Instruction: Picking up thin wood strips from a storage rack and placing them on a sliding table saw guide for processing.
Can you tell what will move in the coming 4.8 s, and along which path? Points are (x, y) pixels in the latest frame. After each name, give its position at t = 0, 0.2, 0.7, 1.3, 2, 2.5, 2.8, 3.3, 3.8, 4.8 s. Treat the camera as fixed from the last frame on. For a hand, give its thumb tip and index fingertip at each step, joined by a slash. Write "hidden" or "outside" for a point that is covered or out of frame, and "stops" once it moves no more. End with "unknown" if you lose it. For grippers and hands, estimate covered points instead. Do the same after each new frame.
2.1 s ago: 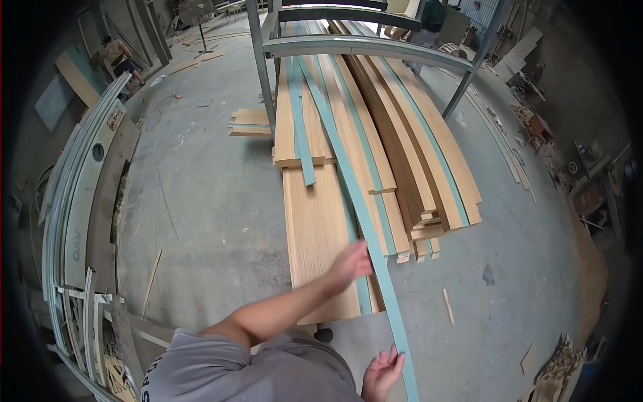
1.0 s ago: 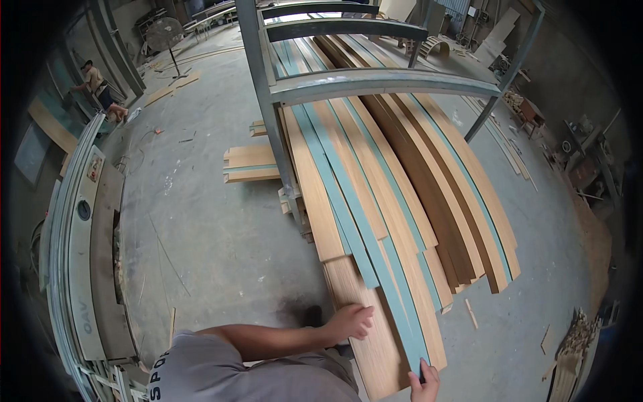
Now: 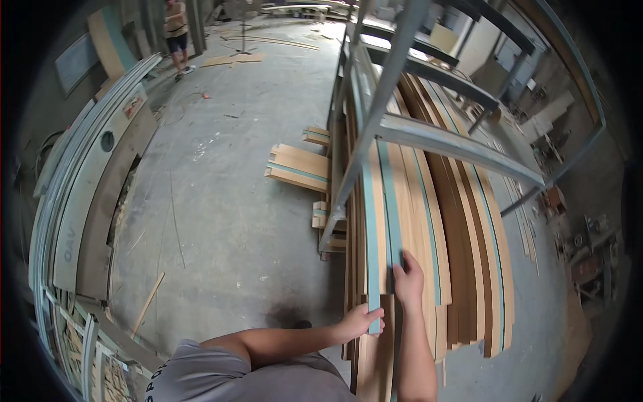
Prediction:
long teal wood strip: (392, 216) (394, 228) (406, 266) (407, 251) (402, 197) (402, 197) (402, 197) (389, 187) (375, 172) (375, 172)
long teal wood strip: (370, 206) (370, 214) (366, 211) (363, 193) (370, 202) (383, 215) (377, 201) (381, 198) (376, 195) (405, 239)
left hand: (381, 309)/(381, 316) (389, 296)/(389, 302) (392, 281)/(393, 288) (392, 275)/(392, 282) (392, 287)/(393, 295) (383, 271)/(378, 279) (393, 241)/(383, 228) (387, 255)/(379, 229) (386, 244)/(384, 247) (405, 224)/(405, 228)
right hand: (398, 266)/(405, 253) (407, 271)/(413, 258) (402, 398)/(401, 393) (415, 346)/(418, 338) (394, 306)/(401, 299) (403, 303)/(400, 298) (403, 292)/(410, 285) (408, 268)/(419, 258) (386, 313)/(403, 298) outside

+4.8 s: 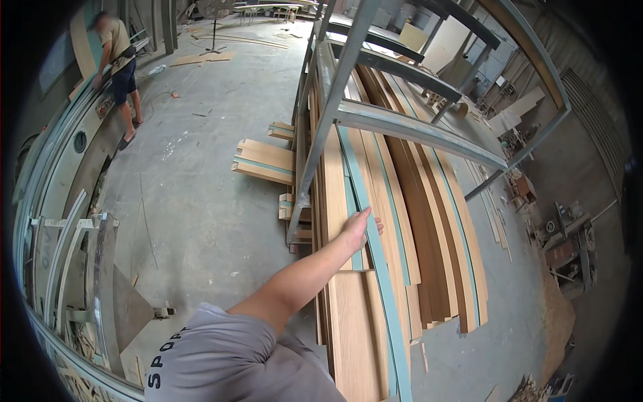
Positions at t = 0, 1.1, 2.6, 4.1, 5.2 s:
long teal wood strip: (370, 226) (373, 278) (402, 224) (360, 146) (327, 269)
left hand: (369, 209)/(370, 214) (391, 345)/(390, 348) (374, 282)/(374, 282) (238, 325)/(237, 325) outside
right hand: outside outside (382, 381)/(397, 357) (357, 215)/(362, 208) outside

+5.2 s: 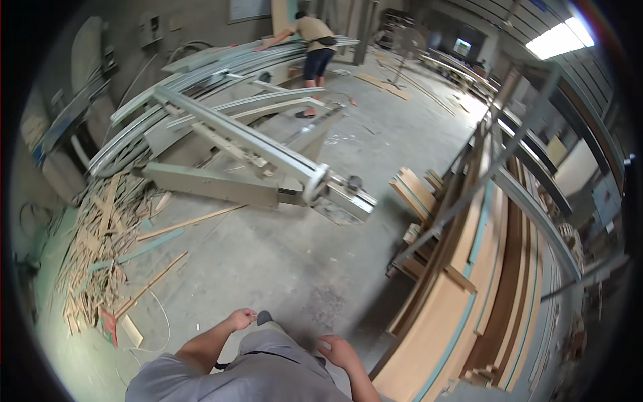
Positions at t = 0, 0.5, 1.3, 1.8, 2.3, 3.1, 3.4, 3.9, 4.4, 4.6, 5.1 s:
thin flexible teal offcut: hidden hidden (111, 114) (111, 114) (111, 114) (111, 114) (83, 177) (58, 168) (57, 152) (56, 152) (49, 165)
left hand: (256, 319)/(255, 316) (186, 324)/(187, 325) (184, 357)/(188, 358) (112, 305)/(114, 306) (82, 282)/(85, 285) (51, 251)/(52, 253) (54, 247)/(56, 251) (49, 210)/(52, 213) (33, 188)/(35, 187) stops
right hand: (321, 347)/(323, 338) (278, 304)/(282, 301) (220, 270)/(226, 270) (150, 247)/(153, 248) (110, 218)/(112, 218) (72, 191)/(73, 193) (83, 176)/(84, 178) (62, 156)/(61, 159) (56, 153)/(57, 154) (54, 153)/(55, 154) (47, 163)/(47, 165)

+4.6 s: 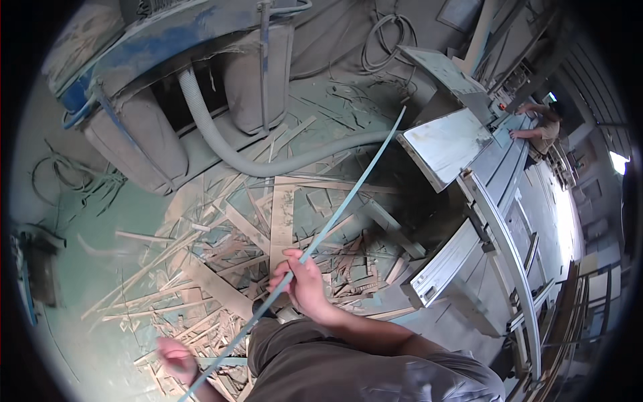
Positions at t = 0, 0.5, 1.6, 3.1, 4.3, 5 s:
thin flexible teal offcut: (304, 256) (224, 285) (157, 348) (79, 315) hidden hidden
left hand: (164, 357)/(160, 342) (142, 370)/(142, 348) (91, 354)/(98, 352) (75, 319)/(82, 308) (196, 344)/(201, 343) (251, 259)/(251, 259)
right hand: (294, 259)/(286, 254) (215, 287)/(207, 284) (128, 260)/(135, 262) (123, 330)/(132, 324) (323, 337)/(330, 333) (392, 303)/(395, 298)

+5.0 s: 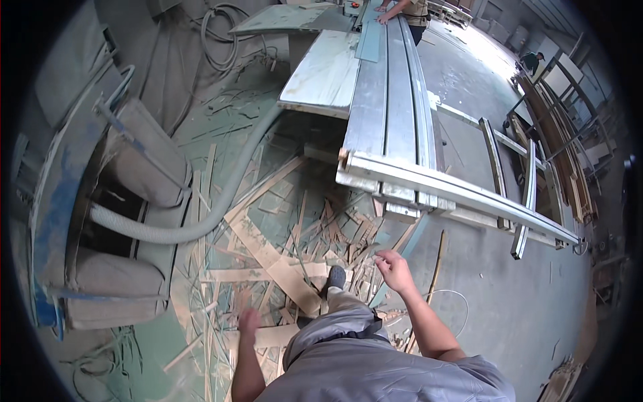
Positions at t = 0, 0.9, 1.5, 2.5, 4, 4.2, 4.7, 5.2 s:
wide teal board: (370, 33) (370, 33) (370, 33) (370, 33) (363, 60) (361, 58) (361, 57) (362, 63)
aluminium sliding saw table with fence: (389, 95) (391, 99) (383, 95) (380, 92) (400, 150) stops
left hand: (251, 313)/(252, 312) (279, 261)/(278, 262) (264, 208)/(265, 209) (270, 184)/(270, 188) (340, 98)/(343, 105) (344, 94)/(347, 99) (345, 99)/(347, 102) (344, 110)/(346, 114)
right hand: (377, 260)/(377, 253) (386, 170)/(391, 162) (373, 164)/(378, 169) (365, 204)/(371, 211) (349, 95)/(358, 87) (350, 94)/(357, 88) (351, 99)/(356, 93) (349, 109)/(356, 102)

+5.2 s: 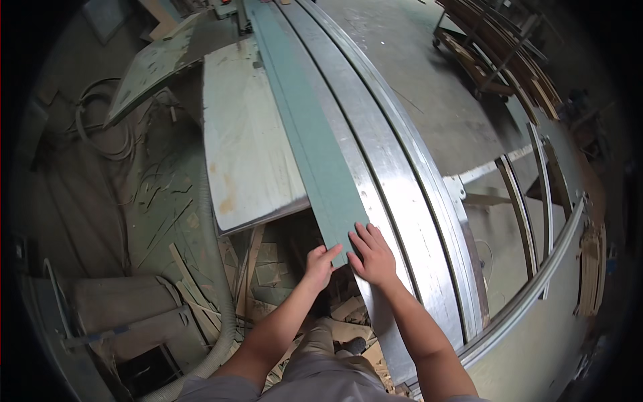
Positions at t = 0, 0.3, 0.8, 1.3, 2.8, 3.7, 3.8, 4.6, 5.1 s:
wide teal board: (300, 113) (315, 126) (318, 163) (373, 243) outside outside outside outside outside
left hand: (337, 244)/(341, 243) (344, 258)/(346, 253) (352, 290)/(354, 286) (366, 314)/(368, 309) (390, 395)/(390, 391) outside outside outside outside
right hand: (352, 252)/(354, 232) (360, 269)/(363, 250) (368, 302)/(372, 284) (382, 325)/(386, 309) outside/(404, 393) outside outside outside outside

